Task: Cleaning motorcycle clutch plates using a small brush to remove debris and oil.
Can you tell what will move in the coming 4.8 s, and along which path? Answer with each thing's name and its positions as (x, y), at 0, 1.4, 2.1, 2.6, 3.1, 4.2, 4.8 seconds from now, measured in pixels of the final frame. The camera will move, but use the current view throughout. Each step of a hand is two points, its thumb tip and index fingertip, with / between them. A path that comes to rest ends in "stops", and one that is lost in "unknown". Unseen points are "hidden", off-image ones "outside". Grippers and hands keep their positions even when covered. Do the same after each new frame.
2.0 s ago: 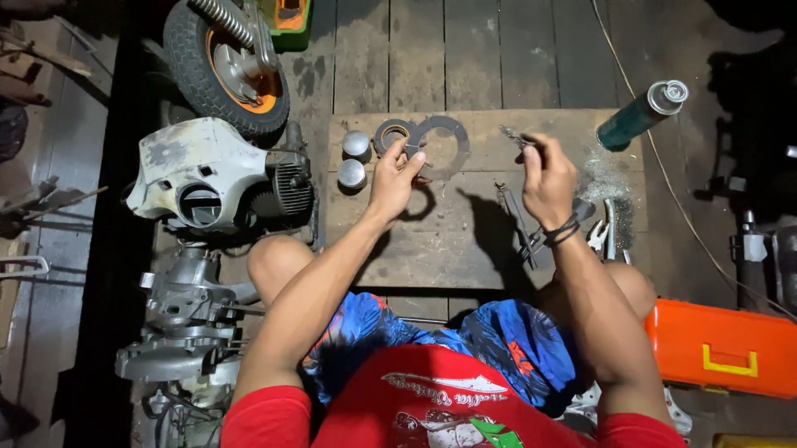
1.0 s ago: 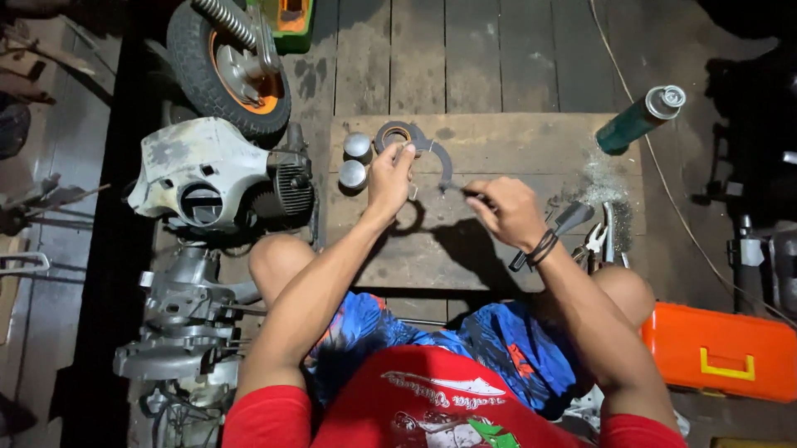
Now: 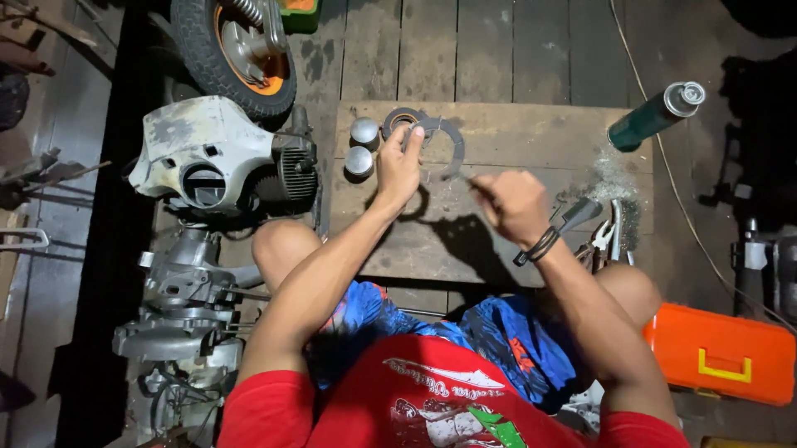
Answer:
dark ring-shaped clutch plate: (436, 149) (443, 167) (447, 181) (446, 185) (449, 195) (448, 137) (439, 129)
small cleaning brush: (467, 179) (513, 152) (485, 168) (505, 152) (494, 154) (540, 136) (462, 161)
left hand: (420, 130)/(425, 136) (428, 128)/(439, 153) (439, 143)/(443, 163) (438, 146)/(440, 165) (441, 153)/(446, 179) (426, 137)/(431, 136) (428, 144)/(422, 132)
right hand: (479, 189)/(476, 180) (519, 160)/(518, 152) (502, 172)/(492, 165) (521, 155)/(513, 150) (510, 162)/(504, 157) (547, 148)/(549, 132) (475, 171)/(470, 162)

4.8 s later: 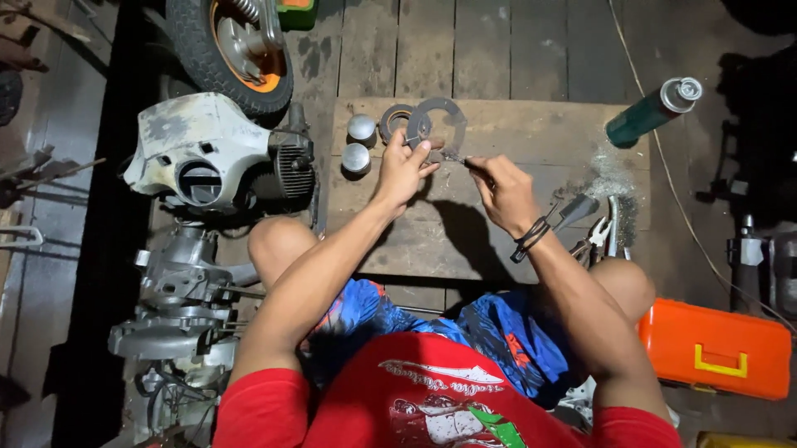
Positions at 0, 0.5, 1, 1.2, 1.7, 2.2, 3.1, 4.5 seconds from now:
dark ring-shaped clutch plate: (437, 129) (445, 138) (448, 140) stops
small cleaning brush: (460, 161) (504, 136) (492, 164) (513, 149) (492, 165) (477, 173) (485, 172) (493, 170)
left hand: (426, 144)/(420, 132) (432, 150)/(426, 136) stops
right hand: (473, 171)/(468, 162) (517, 148)/(511, 138) (507, 165)/(498, 160) (520, 156)/(514, 149) (505, 169)/(500, 159) (492, 180)/(484, 171) (496, 177)/(490, 171) (506, 174)/(498, 169)

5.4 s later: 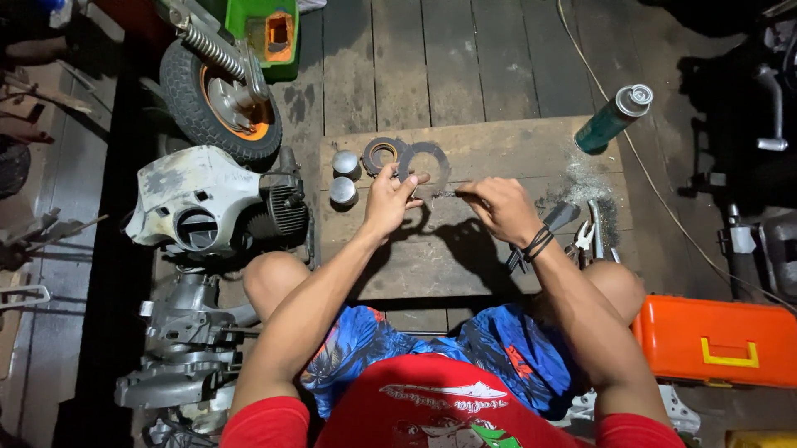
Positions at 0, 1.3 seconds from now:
small cleaning brush: (455, 193) (470, 175)
right hand: (467, 196)/(461, 192) (483, 182)/(477, 175)

